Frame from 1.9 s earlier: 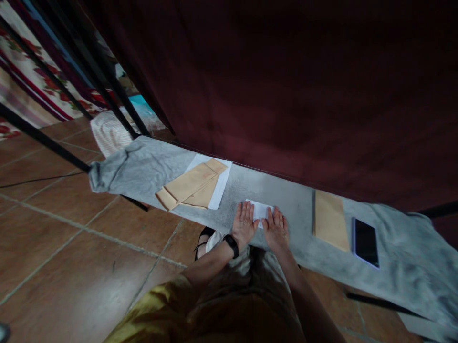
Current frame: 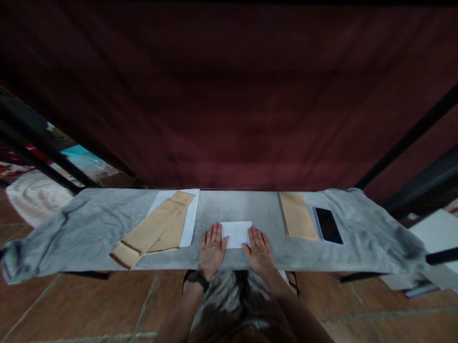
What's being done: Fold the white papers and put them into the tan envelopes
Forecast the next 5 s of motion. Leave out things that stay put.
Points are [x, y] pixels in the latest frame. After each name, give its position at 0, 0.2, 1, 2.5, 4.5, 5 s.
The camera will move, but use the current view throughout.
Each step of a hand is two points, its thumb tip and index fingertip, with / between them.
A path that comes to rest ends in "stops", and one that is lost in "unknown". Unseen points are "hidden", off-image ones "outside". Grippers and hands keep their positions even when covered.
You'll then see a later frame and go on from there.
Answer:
tan envelope: [152, 227] [152, 227] [152, 227] [152, 227] [153, 228] [160, 221]
left hand: [225, 239]/[221, 226] [217, 242]/[215, 229] [222, 253]/[232, 243] [236, 242]/[232, 229] [132, 259]/[143, 244] [158, 246]/[167, 238]
right hand: [246, 245]/[249, 231] [246, 245]/[249, 231] [246, 247]/[249, 232] [243, 245]/[238, 235] [236, 248]/[235, 236] [236, 248]/[237, 235]

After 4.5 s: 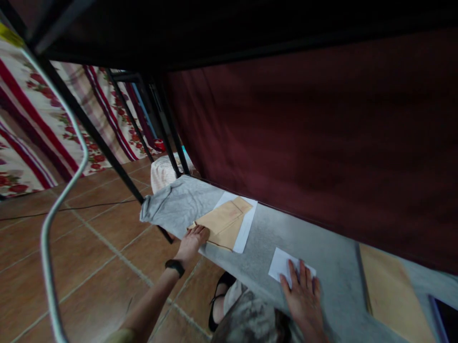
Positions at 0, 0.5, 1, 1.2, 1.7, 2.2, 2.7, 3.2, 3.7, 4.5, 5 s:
folded white paper: [292, 271] [292, 271] [292, 271] [292, 271] [292, 271] [292, 271] [292, 271] [292, 271] [292, 271] [290, 268] [321, 268]
tan envelope: [217, 220] [226, 217] [264, 252] [268, 254] [286, 270] [293, 285] [283, 284] [283, 288] [273, 284] [251, 263] [251, 263]
left hand: [200, 238]/[209, 230] [222, 239]/[229, 235] [278, 288]/[283, 283] [283, 293]/[288, 287] [284, 311]/[300, 269] [300, 323]/[312, 272] [294, 316]/[301, 271] [293, 319]/[303, 280] [263, 300]/[279, 269] [245, 283]/[254, 249] [244, 283]/[255, 249]
right hand: [288, 281]/[288, 266] [287, 281]/[289, 266] [282, 277]/[277, 280] [288, 281]/[285, 281] [312, 287]/[309, 279] [332, 296]/[327, 288] [324, 294]/[321, 288] unknown

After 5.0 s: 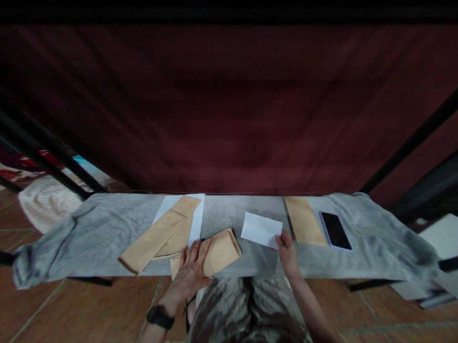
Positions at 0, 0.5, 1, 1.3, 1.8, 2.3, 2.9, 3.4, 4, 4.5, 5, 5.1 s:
folded white paper: [261, 230] [256, 235] [253, 245] [249, 239] hidden hidden hidden hidden hidden hidden hidden hidden
tan envelope: [208, 257] [210, 258] [211, 258] [224, 254] [227, 252] [238, 229] stops
left hand: [204, 279]/[208, 242] [208, 282]/[210, 242] [211, 280]/[213, 241] [223, 277]/[226, 239] [225, 274]/[229, 238] [217, 246]/[206, 230] [248, 258]/[242, 252] unknown
right hand: [275, 237]/[273, 235] [270, 237]/[269, 236] [265, 242]/[262, 243] [250, 248]/[248, 251] [252, 248]/[252, 238] [259, 247]/[256, 242] [256, 250]/[254, 243] [262, 247]/[262, 244] [249, 253]/[243, 247] stops

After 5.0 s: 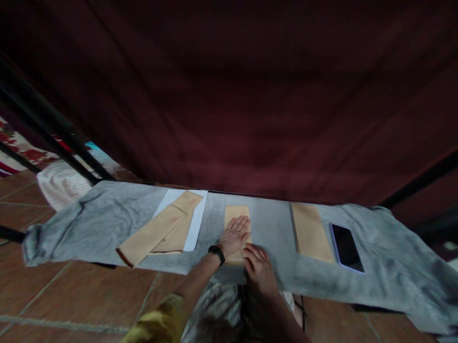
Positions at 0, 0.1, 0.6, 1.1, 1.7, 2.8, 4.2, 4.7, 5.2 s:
left hand: [248, 235]/[250, 222] [247, 240]/[250, 226] [236, 263]/[239, 247] [234, 261]/[239, 251] [241, 249]/[243, 242] [241, 256]/[246, 241] [240, 264]/[246, 248] [244, 252]/[247, 241] [251, 227]/[253, 215]

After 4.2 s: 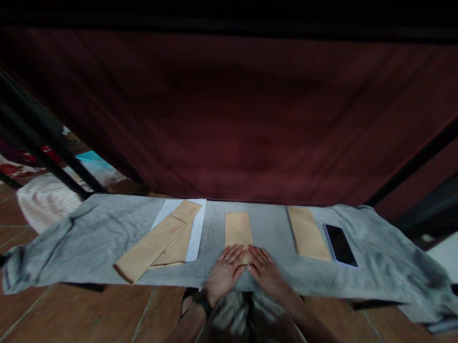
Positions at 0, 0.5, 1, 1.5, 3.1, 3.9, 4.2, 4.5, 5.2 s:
tan envelope: [238, 237] [240, 237] [240, 238] [240, 237] [250, 233] [239, 239] stops
left hand: [244, 269]/[248, 253] [247, 257]/[249, 246] [251, 232]/[252, 220] [246, 256]/[250, 247] [250, 256]/[238, 242] [245, 245]/[245, 232] [249, 227]/[247, 215] [250, 228]/[247, 216] [251, 258]/[252, 241]

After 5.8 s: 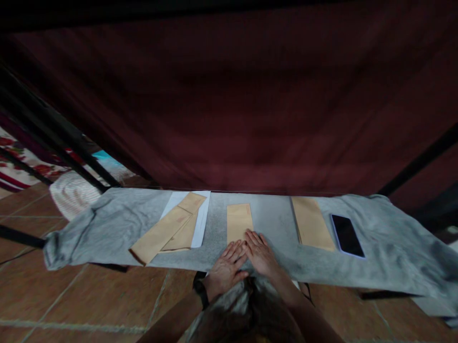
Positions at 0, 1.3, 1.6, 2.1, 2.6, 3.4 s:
left hand: [247, 276]/[251, 254] [247, 272]/[252, 252] [248, 248]/[249, 235] [252, 224]/[248, 212] [239, 235]/[233, 221] [245, 271]/[248, 251]
right hand: [246, 247]/[243, 235] [252, 266]/[248, 248] [253, 269]/[249, 252] [254, 266]/[249, 251] [254, 265]/[249, 251] [257, 269]/[252, 252]

